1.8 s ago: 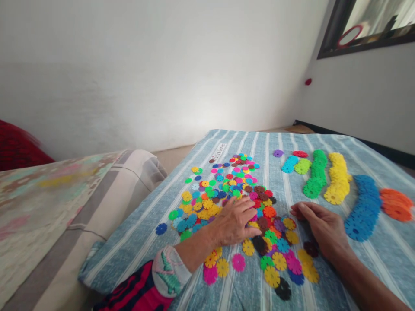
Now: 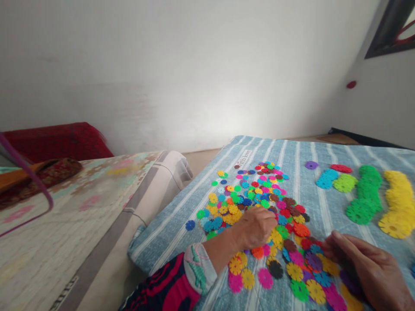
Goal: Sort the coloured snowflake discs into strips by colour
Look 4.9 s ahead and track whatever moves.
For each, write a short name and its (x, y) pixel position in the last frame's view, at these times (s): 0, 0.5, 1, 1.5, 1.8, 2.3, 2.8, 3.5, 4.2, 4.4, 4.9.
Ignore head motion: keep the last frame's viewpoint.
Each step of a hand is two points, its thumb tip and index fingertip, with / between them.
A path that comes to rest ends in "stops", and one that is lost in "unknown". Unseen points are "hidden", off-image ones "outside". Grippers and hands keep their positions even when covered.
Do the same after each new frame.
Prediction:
right hand: (329, 235)/(326, 241) (328, 236)/(328, 247) (326, 235)/(327, 246) (326, 236)/(325, 245) (326, 236)/(325, 246) (325, 239)/(323, 246) (324, 239)/(323, 245) (320, 236)/(322, 249) (304, 204)/(303, 214) (301, 199)/(299, 205) (301, 200)/(298, 207)

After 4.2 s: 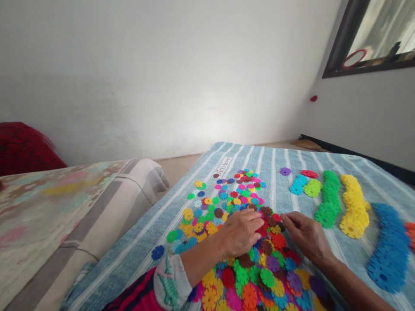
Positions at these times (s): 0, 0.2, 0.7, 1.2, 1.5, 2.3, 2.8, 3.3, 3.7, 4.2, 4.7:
small brown snowflake disc: hidden hidden (266, 209) (266, 209) (266, 209) (265, 208) (262, 207) (262, 206) (257, 197) (268, 175) (274, 171)
left hand: (262, 239)/(266, 231) (267, 237)/(267, 227) (257, 217)/(254, 220) (261, 219)/(256, 215) (262, 213)/(259, 213) (265, 211)/(264, 209) (263, 213)/(261, 208) (262, 210)/(260, 208) (255, 199)/(257, 198) (268, 177)/(268, 174) (274, 171)/(274, 169)
right hand: (281, 218)/(281, 227) (279, 212)/(277, 218) (279, 213)/(276, 220) (278, 212)/(275, 219) stops

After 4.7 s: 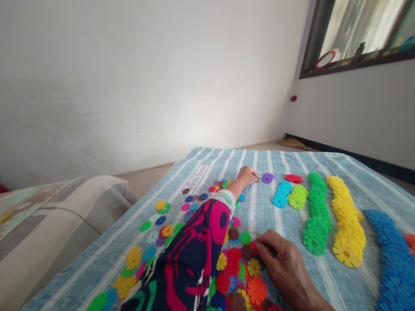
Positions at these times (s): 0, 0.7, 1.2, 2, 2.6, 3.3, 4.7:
left hand: (257, 180)/(257, 178) (254, 182)/(252, 180) (251, 182)/(249, 180) (253, 176)/(251, 175) (256, 176)/(258, 176) (256, 174)/(257, 171) (220, 203)/(224, 203)

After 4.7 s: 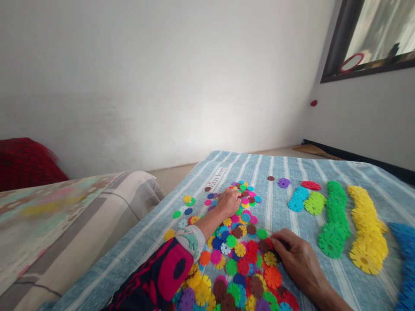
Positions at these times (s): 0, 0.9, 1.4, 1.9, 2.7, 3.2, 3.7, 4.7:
small brown snowflake disc: (252, 200) (252, 200) (252, 200) (252, 199) (253, 199) (271, 179) stops
left hand: (238, 200)/(241, 201) (243, 196)/(242, 197) (249, 199)/(248, 200) (252, 193)/(249, 190) (252, 199)/(249, 199) (272, 181)/(268, 181) (272, 179)/(268, 179) (238, 192)/(240, 191)

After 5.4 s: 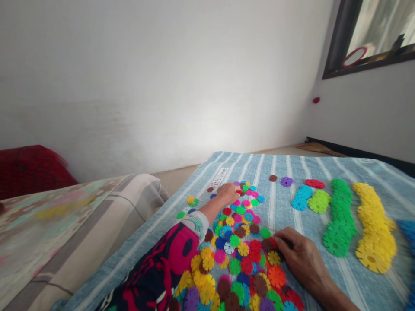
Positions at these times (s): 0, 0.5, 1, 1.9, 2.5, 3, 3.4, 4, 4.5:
small brown snowflake disc: hidden hidden hidden (232, 198) (234, 198) (238, 187) (268, 177) (271, 178) (271, 180)
left hand: (238, 195)/(242, 194) (238, 192)/(239, 192) (238, 193)/(241, 195) (232, 196)/(232, 196) (234, 202)/(233, 201) (238, 192)/(237, 190) (267, 180)/(266, 178) (272, 180)/(272, 177) (244, 181)/(246, 179)

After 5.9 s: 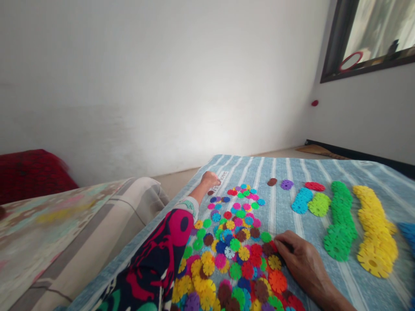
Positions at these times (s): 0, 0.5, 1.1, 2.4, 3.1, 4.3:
small brown snowflake disc: (210, 193) (210, 193) (211, 195) (211, 196) (268, 180) (271, 182)

